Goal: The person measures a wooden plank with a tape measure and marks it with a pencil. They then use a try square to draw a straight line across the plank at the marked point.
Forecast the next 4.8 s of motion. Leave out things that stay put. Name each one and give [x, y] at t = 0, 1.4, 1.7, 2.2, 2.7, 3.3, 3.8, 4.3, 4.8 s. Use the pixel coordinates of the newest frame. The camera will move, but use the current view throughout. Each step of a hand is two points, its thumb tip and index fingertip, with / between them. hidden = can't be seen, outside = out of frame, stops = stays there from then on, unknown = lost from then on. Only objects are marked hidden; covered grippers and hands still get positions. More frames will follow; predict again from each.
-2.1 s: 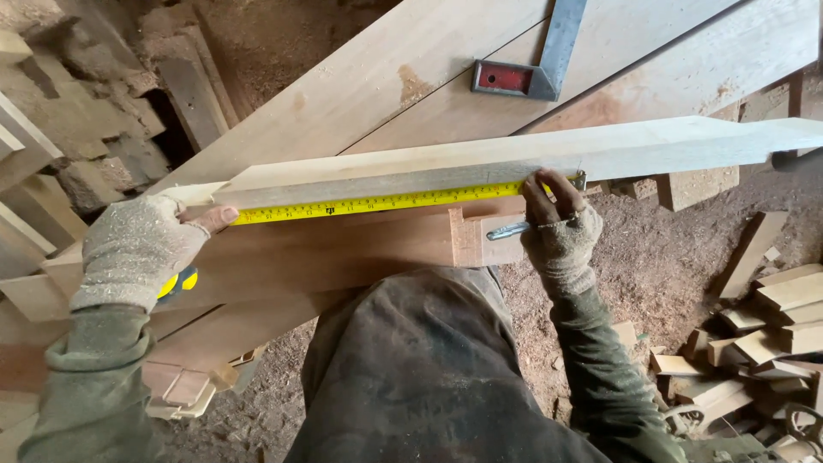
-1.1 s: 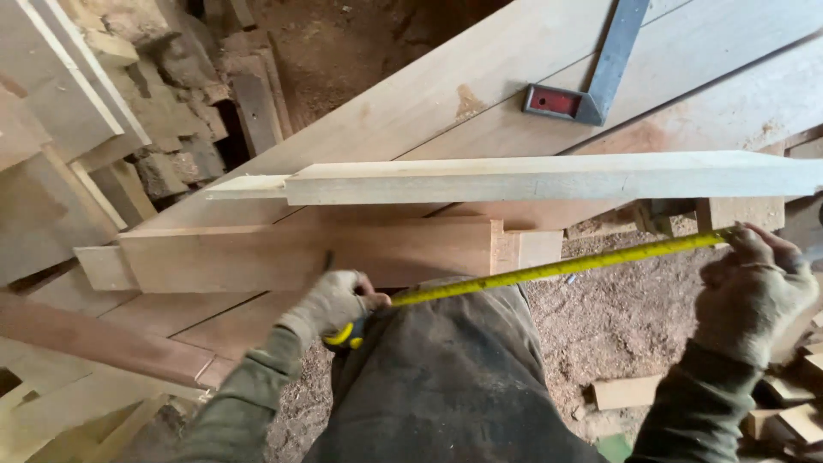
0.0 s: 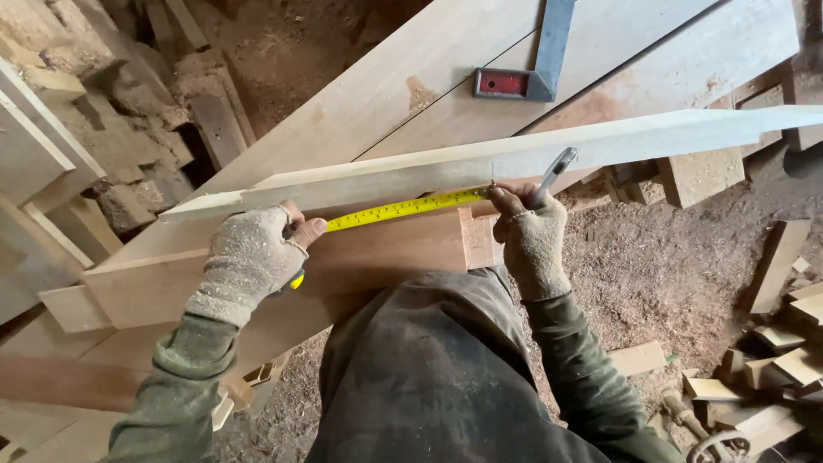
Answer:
yellow tape measure: [293, 278] [295, 261] [295, 262] [299, 263] [302, 260] stops
grey marking pen: [550, 177] [550, 170] [551, 170] [549, 168] [584, 202] [481, 144] [468, 137] [465, 142] [463, 145]
left hand: [323, 222]/[299, 235] [330, 196]/[305, 224] [331, 198]/[305, 222] [327, 197]/[305, 213] [329, 199]/[298, 212] [310, 208]/[298, 204] [300, 212]/[295, 201] [310, 207]/[295, 199] [316, 206]/[297, 198]
right hand: [492, 188]/[496, 188] [493, 182]/[497, 184] [495, 182]/[498, 184] [498, 184]/[500, 185] [550, 207]/[501, 208] [421, 172]/[422, 165] [419, 165]/[416, 164] [422, 174]/[420, 170] [420, 175]/[419, 170]

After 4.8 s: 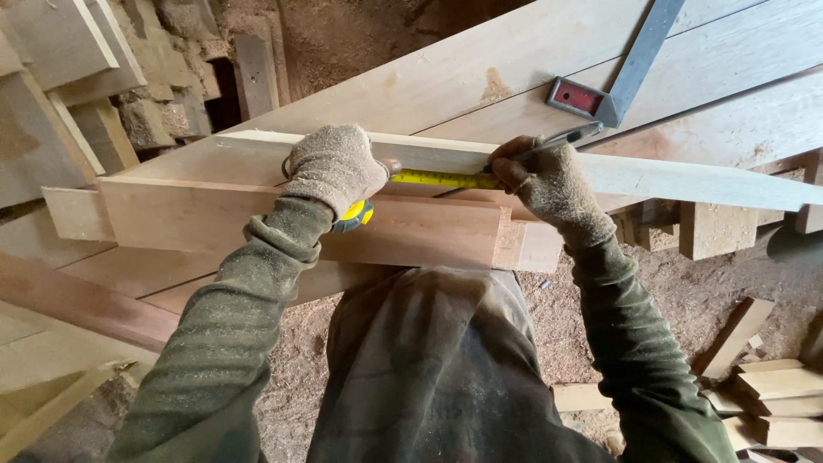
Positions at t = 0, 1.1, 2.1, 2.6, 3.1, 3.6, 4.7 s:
yellow tape measure: [354, 213] [353, 214] [377, 266] [315, 210] [321, 201] [324, 190] [338, 182]
grey marking pen: [547, 145] [630, 243] [660, 248] [745, 218] [633, 258] [628, 259] [636, 247]
left hand: [387, 168]/[363, 157] [385, 169]/[368, 161] [439, 243]/[403, 238] [343, 163]/[301, 161] [341, 160]/[295, 169] [328, 160]/[284, 168] [336, 160]/[295, 173]
right hand: [497, 164]/[492, 159] [623, 218]/[572, 224] [607, 239]/[609, 231] [712, 199]/[735, 201] [642, 209]/[659, 197] [638, 208]/[658, 199] [648, 205]/[657, 197]

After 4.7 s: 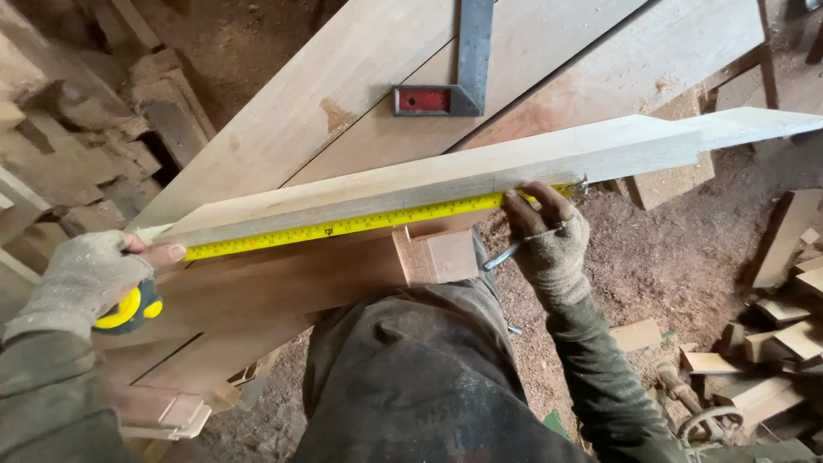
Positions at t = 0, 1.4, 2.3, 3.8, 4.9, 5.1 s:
grey marking pen: [504, 255] [519, 241] [503, 254] [511, 252] [514, 244] [514, 244]

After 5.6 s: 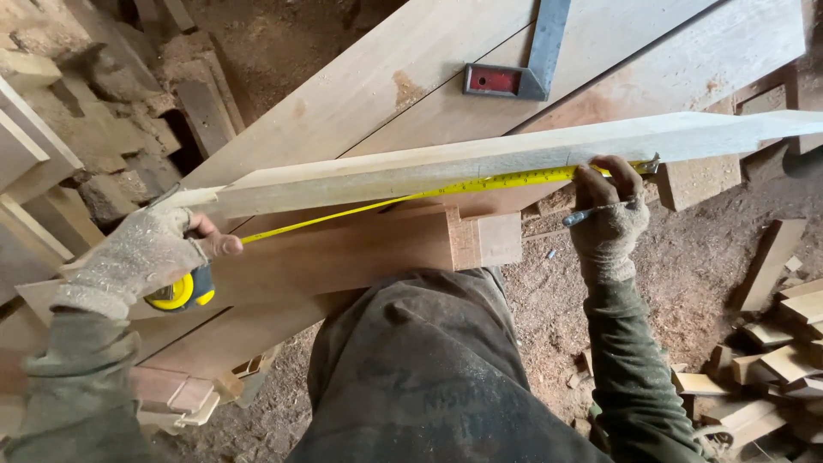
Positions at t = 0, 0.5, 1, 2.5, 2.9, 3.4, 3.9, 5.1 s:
yellow tape measure: [180, 289] [249, 373] [310, 345] [271, 256] [270, 256] [272, 252] [274, 254] [286, 256]
grey marking pen: [586, 215] [591, 238] [626, 265] [492, 229] [494, 227] [497, 224] [496, 224] [568, 255]
left hand: [239, 242]/[216, 254] [291, 335]/[281, 322] [330, 359]/[325, 317] [304, 192]/[282, 217] [304, 189]/[283, 217] [307, 187]/[285, 217] [310, 188]/[287, 213] [315, 193]/[283, 204]
right hand: [581, 169]/[584, 167] [598, 183]/[602, 181] [636, 221]/[630, 223] [503, 180]/[491, 176] [502, 179]/[491, 174] [504, 174]/[491, 170] [499, 173]/[488, 170] [551, 241]/[511, 196]

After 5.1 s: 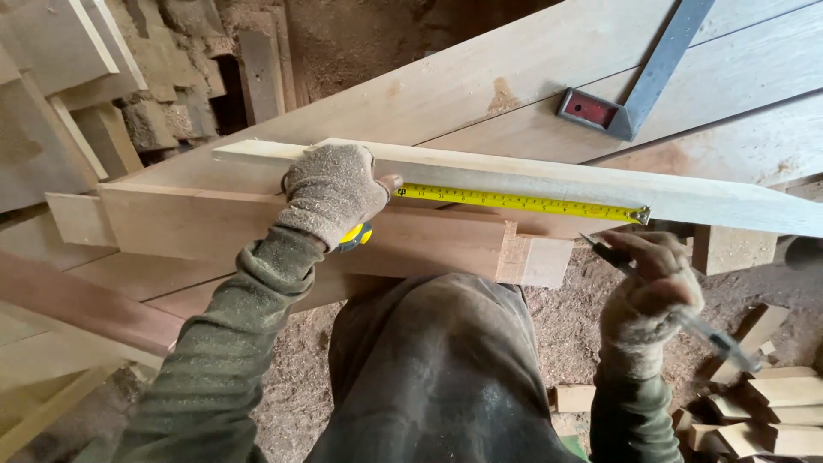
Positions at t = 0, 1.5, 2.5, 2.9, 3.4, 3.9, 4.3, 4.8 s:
grey marking pen: [669, 302] [562, 189] [631, 270] [661, 239] [692, 247] [707, 250] [711, 250] [718, 239]
right hand: [664, 286]/[609, 232] [508, 189]/[500, 184] [582, 264]/[573, 264] [631, 224]/[594, 227] [642, 221]/[641, 223] [644, 217]/[642, 221] [644, 223]/[643, 227] [650, 218]/[657, 231]

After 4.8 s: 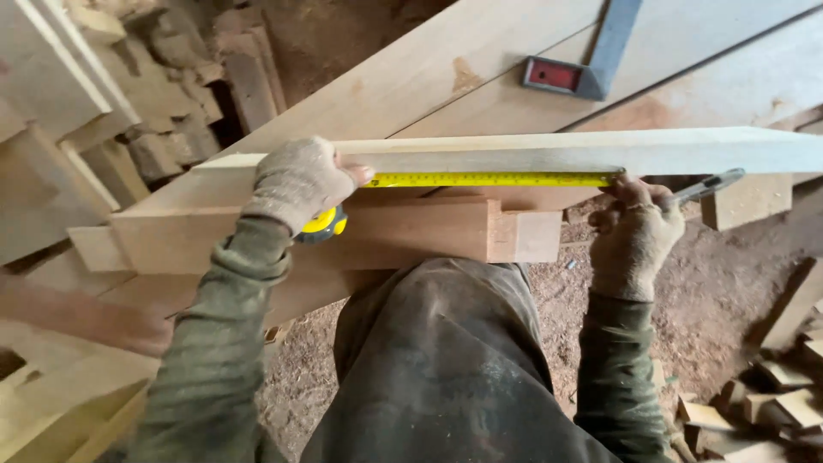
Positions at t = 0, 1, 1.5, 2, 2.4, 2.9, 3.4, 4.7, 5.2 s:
yellow tape measure: [323, 224] [378, 308] [350, 309] [330, 248] [319, 263] [315, 277] stops
grey marking pen: [697, 189] [724, 243] [429, 226] outside [638, 12] [691, 89] [467, 233] [490, 181] [522, 244]
metal try square with red handle: [602, 63] [602, 63] [602, 63] [602, 63] [616, 32] [585, 169] [408, 181] [430, 138] [431, 136]
left hand: [371, 170]/[338, 178] [406, 294]/[397, 277] [382, 312]/[362, 265] [364, 247]/[314, 218] [354, 256]/[319, 239] [475, 275]/[442, 211] [404, 257]/[402, 208] [421, 215]/[437, 162] [422, 213]/[438, 164]
right hand: [625, 178]/[634, 190] [649, 220]/[657, 226] [407, 254]/[412, 246] [607, 28]/[652, 46] [610, 71]/[601, 64] [591, 157]/[592, 160] [415, 251]/[421, 256] [444, 183]/[443, 186] [490, 213]/[471, 221]

